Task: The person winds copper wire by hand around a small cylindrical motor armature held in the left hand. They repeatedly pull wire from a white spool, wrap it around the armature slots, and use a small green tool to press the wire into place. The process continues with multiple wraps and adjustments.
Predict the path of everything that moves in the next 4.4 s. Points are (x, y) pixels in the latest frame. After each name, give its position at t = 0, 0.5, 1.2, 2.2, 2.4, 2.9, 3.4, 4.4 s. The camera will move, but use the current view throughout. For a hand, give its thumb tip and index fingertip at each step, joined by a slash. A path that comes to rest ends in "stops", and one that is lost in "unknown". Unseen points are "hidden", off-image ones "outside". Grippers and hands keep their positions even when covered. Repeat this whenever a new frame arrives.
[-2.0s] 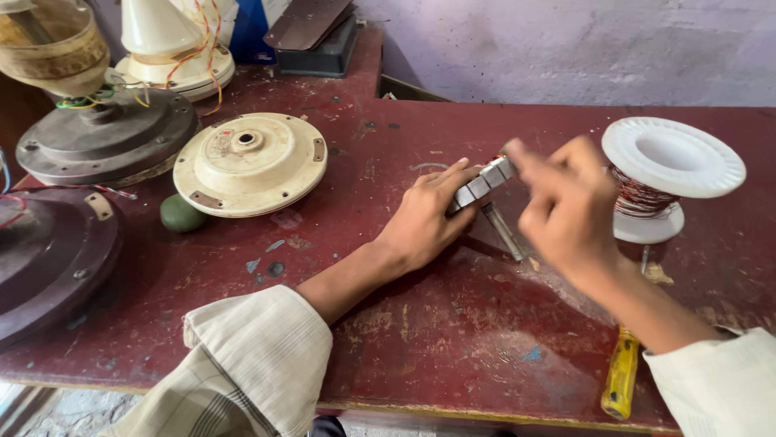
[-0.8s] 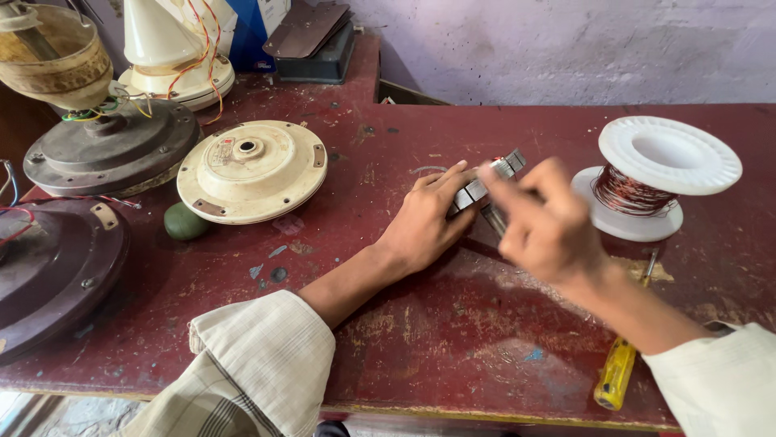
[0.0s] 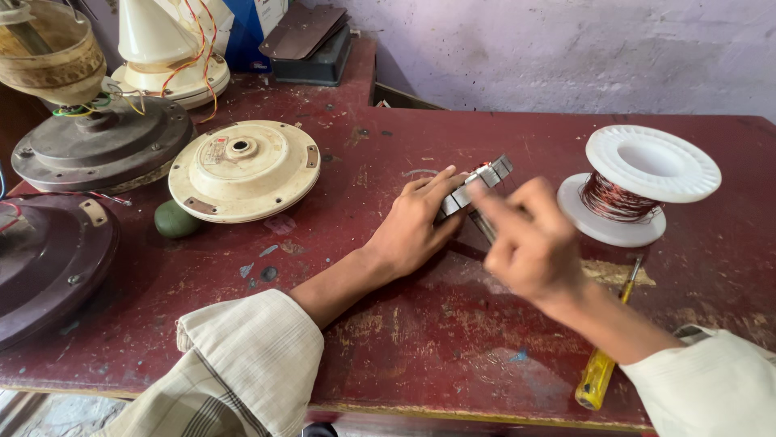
small flat green tool: (488, 173) (474, 184) hidden (481, 184) (476, 180) (508, 183) (539, 186) (543, 181)
right hand: (508, 210)/(476, 179) (511, 209)/(476, 177) (524, 196)/(498, 168) (517, 213)/(483, 183) (509, 203)/(480, 170) (523, 206)/(487, 173) (522, 177)/(507, 149) (525, 175)/(514, 145)

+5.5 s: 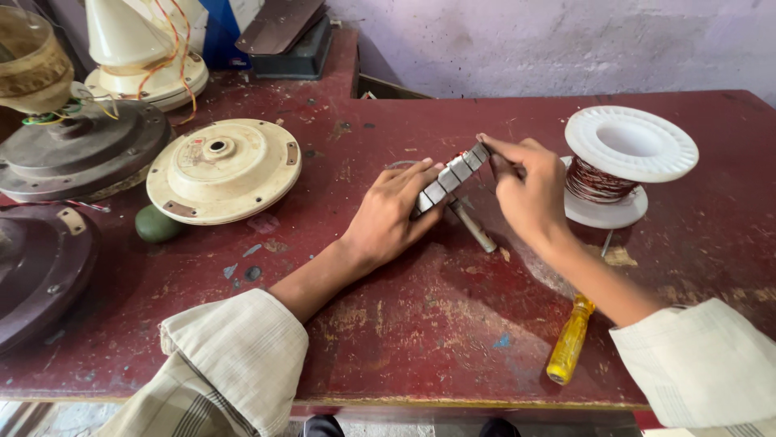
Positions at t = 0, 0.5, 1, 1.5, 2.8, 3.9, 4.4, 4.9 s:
slotted metal motor armature with shaft: (450, 180) (451, 177) (446, 182) (452, 179) (443, 184) (443, 188) stops
small flat green tool: (513, 164) (471, 180) (405, 206) hidden hidden (489, 248) (480, 198) (480, 198)
left hand: (438, 210)/(439, 168) (439, 200)/(439, 160) (435, 209)/(445, 163) (429, 216)/(441, 170) (431, 213)/(441, 164) (425, 220)/(438, 172) (418, 220)/(437, 175) (431, 216)/(434, 177)
right hand: (499, 159)/(483, 132) (468, 201)/(430, 180) (457, 210)/(416, 183) (506, 164)/(489, 138) (498, 185)/(464, 156) (520, 234)/(491, 227) (472, 204)/(477, 197) (465, 210)/(443, 160)

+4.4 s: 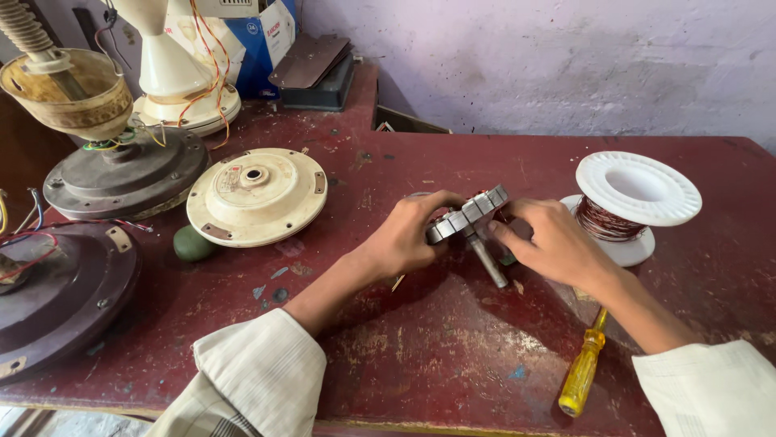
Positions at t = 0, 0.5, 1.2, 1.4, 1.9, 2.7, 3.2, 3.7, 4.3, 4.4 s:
strand of copper wire: hidden hidden hidden hidden hidden (476, 241) hidden hidden (459, 256) (465, 258)
left hand: (445, 243)/(465, 202) (459, 241)/(462, 204) (474, 236)/(469, 198) (471, 233)/(462, 199) (467, 232)/(455, 207) (464, 232)/(455, 206) (466, 233)/(454, 211) (467, 233)/(459, 198) (470, 233)/(455, 214) (469, 233)/(455, 215)
right hand: (496, 230)/(500, 223) (490, 236)/(471, 188) (498, 234)/(496, 198) (555, 211)/(547, 158) (472, 255)/(485, 238) (474, 266)/(497, 283) (509, 211)/(497, 231) (449, 164)/(440, 169) (463, 278)/(472, 295) (467, 273)/(484, 294)

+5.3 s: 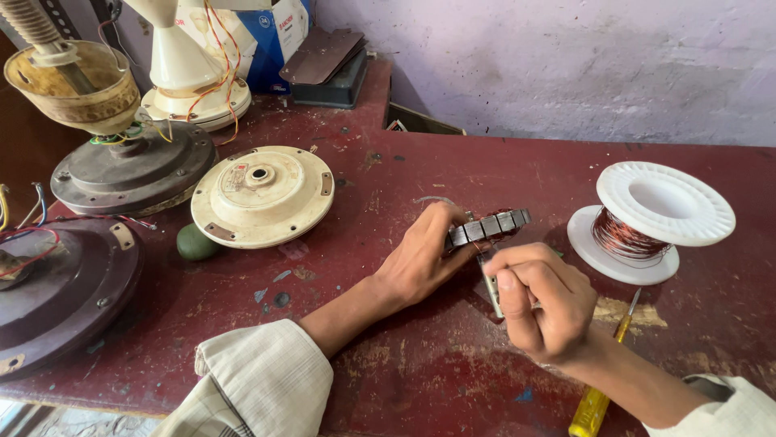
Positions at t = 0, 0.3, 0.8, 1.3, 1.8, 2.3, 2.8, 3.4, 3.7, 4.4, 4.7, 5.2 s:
strand of copper wire: (487, 261) (498, 254) (486, 252) (487, 292) (487, 248) hidden hidden (538, 216) (553, 201) (656, 171) (627, 184) (576, 208)
left hand: (476, 247)/(465, 220) (478, 249)/(470, 206) (474, 245)/(465, 219) (473, 250)/(473, 213) (473, 247)/(460, 226) (473, 258)/(501, 229) (485, 259)/(492, 238) (484, 262)/(480, 246) (486, 262)/(481, 245) (486, 262)/(479, 244) (481, 261)/(487, 245) (463, 259)/(485, 242)
right hand: (504, 271)/(504, 279) (503, 264)/(529, 297) (483, 268)/(494, 281) (478, 286)/(485, 292) (496, 264)/(506, 247) (501, 267)/(499, 256) (510, 261)/(510, 263) (562, 214)/(559, 204) (583, 186)/(586, 181) (684, 173)/(685, 172) (625, 194)/(624, 172) (499, 258)/(502, 241)

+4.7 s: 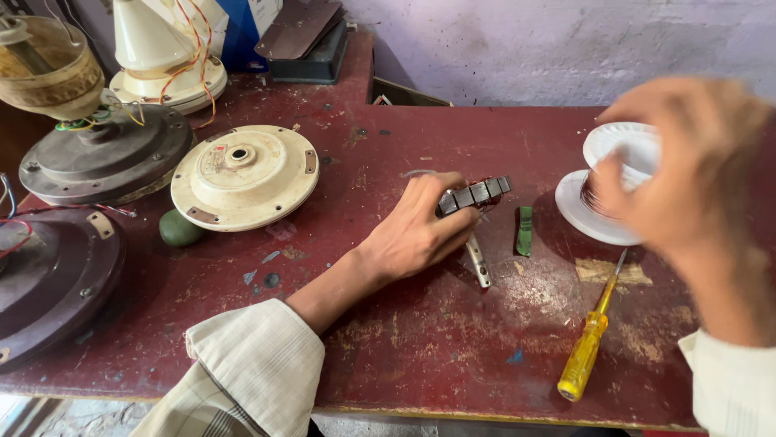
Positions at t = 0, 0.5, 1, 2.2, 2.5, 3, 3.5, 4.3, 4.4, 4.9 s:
white spool of copper wire: (616, 185) (616, 185) (616, 185) (616, 185) (616, 185) (616, 185) (616, 185) (692, 112) (713, 102) outside
strand of copper wire: (613, 147) (561, 174) (503, 205) hidden hidden (627, 165) hidden hidden hidden (653, 180)
left hand: (467, 233)/(472, 216) (449, 233)/(469, 213) (448, 230)/(472, 211) (453, 231)/(473, 216) (449, 232)/(470, 216) (455, 234)/(469, 214) (462, 241)/(461, 221) (462, 246)/(458, 228) (460, 249)/(454, 233) (454, 257)/(446, 237)
right hand: (609, 155)/(607, 132) (483, 229)/(485, 210) (529, 196)/(517, 202) (504, 219)/(506, 207) (502, 226)/(494, 216) (692, 148)/(685, 149) (718, 132)/(728, 135) (716, 117)/(712, 108) (747, 112)/(742, 105) outside/(775, 115)

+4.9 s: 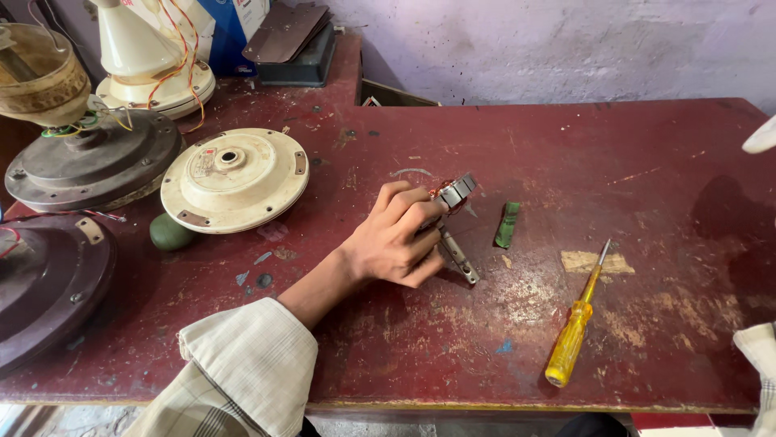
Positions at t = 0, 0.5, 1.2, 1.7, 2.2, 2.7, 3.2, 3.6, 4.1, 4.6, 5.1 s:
slotted metal motor armature with shaft: (445, 202) (445, 202) (449, 199) (453, 201) (452, 196) (452, 196) (452, 198) (437, 199) (449, 196) (456, 198) (431, 176)
white spool of copper wire: (764, 136) (747, 133) (570, 189) stops
strand of copper wire: (630, 177) (509, 213) (584, 164) (467, 224) (461, 232) (464, 231) (455, 237) (447, 242) (438, 247) (483, 266) (515, 158)
left hand: (440, 252)/(432, 232) (439, 251)/(433, 231) (436, 241)/(454, 219) (433, 235)/(457, 215) (442, 216)/(435, 189) (445, 216)/(440, 178) (443, 219)/(441, 181) (441, 234)/(438, 185) (441, 218)/(436, 186) (434, 221)/(426, 196) (420, 199)/(407, 171)
right hand: (743, 121)/(741, 116) (647, 165)/(658, 156) (572, 202)/(607, 182) (478, 234)/(487, 224) (478, 254)/(471, 252) (479, 252)/(479, 252) (494, 144)/(492, 160) (410, 244)/(396, 252) (453, 313)/(469, 311) (513, 270)/(516, 279) (512, 214)/(534, 218)

